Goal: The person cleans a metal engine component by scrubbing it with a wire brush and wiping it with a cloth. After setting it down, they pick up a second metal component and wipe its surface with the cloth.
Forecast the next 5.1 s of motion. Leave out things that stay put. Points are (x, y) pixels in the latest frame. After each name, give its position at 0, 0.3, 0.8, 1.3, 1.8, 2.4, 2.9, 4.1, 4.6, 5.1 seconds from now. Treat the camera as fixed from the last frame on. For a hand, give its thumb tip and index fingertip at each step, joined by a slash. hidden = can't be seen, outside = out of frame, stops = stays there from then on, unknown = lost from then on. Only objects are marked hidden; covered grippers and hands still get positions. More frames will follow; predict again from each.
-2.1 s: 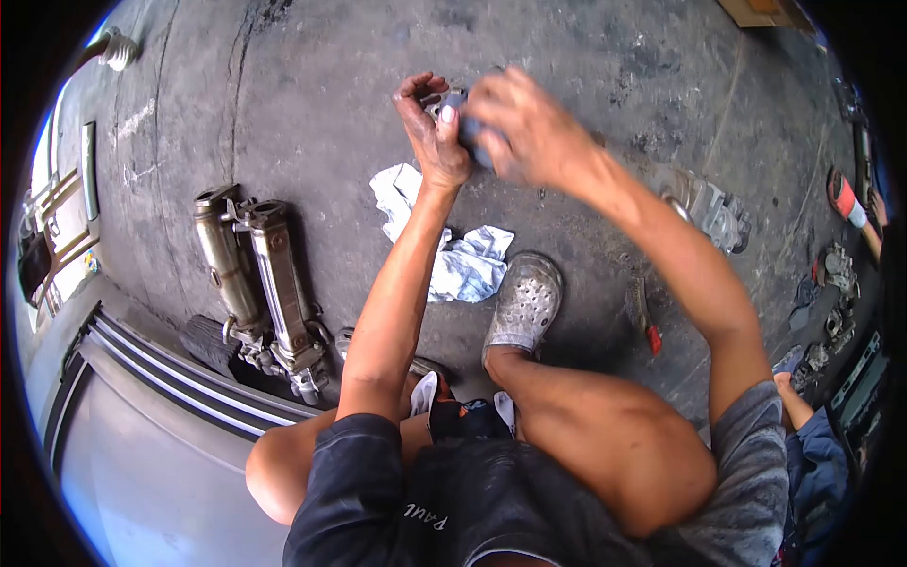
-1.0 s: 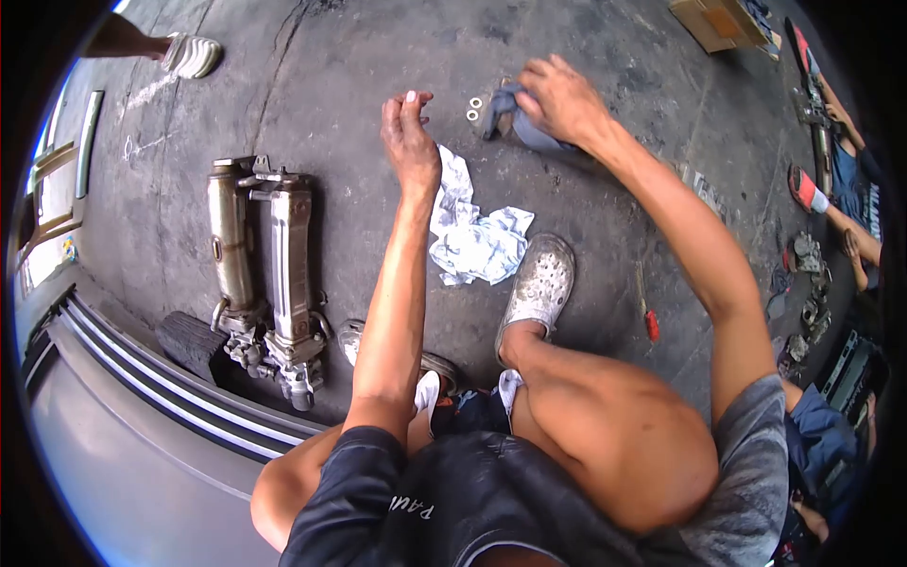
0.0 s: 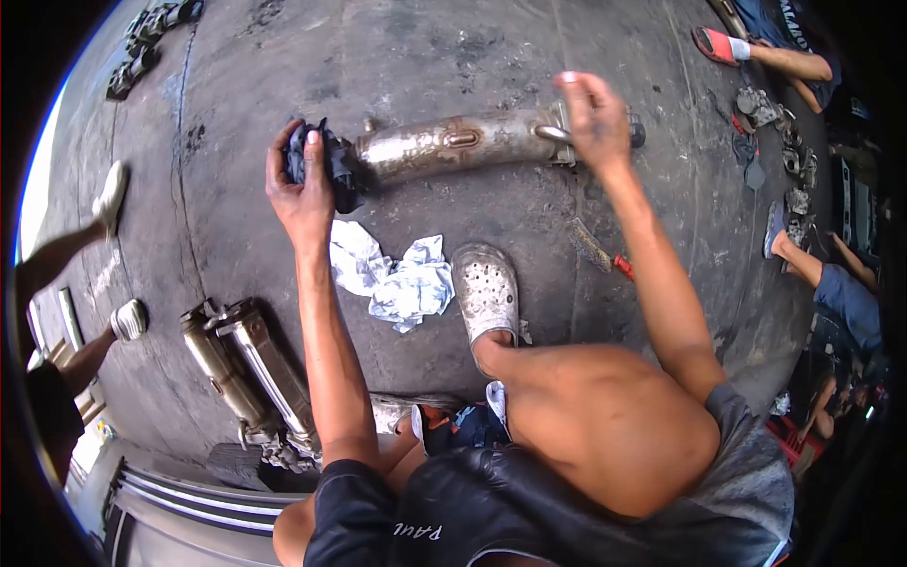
blue-grey cloth: (323, 160) (401, 138) (498, 111) (517, 103) (521, 102) (526, 128) (469, 131) (452, 119) (419, 146) (470, 170)
cylindrical metal engine cooler: (479, 142) (494, 148) (498, 146) (503, 146) (489, 150) (486, 159) (479, 154) (479, 152) (495, 146) (469, 138)
left hand: (315, 134)/(301, 125) (483, 91)/(463, 76) (508, 98)/(494, 101) (524, 100)/(513, 99) (536, 117)/(527, 99) (528, 123)/(520, 101) (528, 129)/(517, 102) (523, 121)/(511, 114) (409, 109)/(401, 111) (447, 143)/(468, 139)
right hand: (565, 77)/(559, 79) (592, 88)/(584, 79) (594, 90)/(585, 84) (596, 92)/(588, 86) (598, 92)/(585, 87) (598, 93)/(583, 89) (596, 92)/(584, 89) (593, 92)/(583, 93) (601, 94)/(589, 94) (444, 188)/(449, 138)

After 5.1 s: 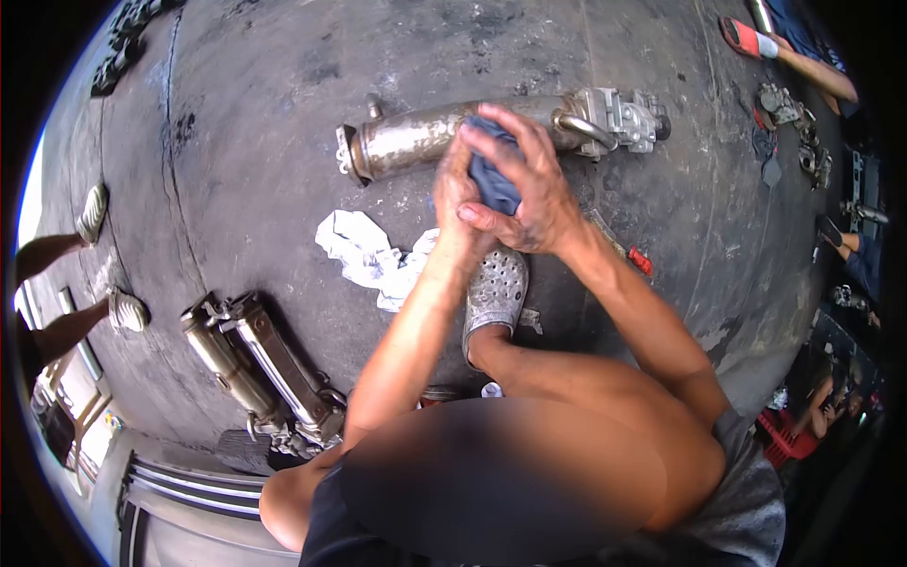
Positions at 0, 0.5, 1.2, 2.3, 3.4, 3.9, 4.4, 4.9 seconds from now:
blue-grey cloth: (492, 170) (598, 184) (360, 202) (545, 134) (455, 143) (534, 141) (548, 99) (559, 126)
left hand: (466, 138)/(488, 131) (536, 246)/(505, 164) (326, 183)/(312, 120) (465, 182)/(434, 120) (327, 265)/(305, 259) (378, 219)/(356, 210) (368, 215)/(346, 206) (367, 193)/(345, 186)
right hand: (464, 195)/(470, 135) (658, 97)/(608, 103) (352, 200)/(349, 159) (552, 139)/(523, 101) (499, 169)/(469, 172) (542, 130)/(520, 149) (582, 105)/(533, 86) (585, 118)/(553, 112)

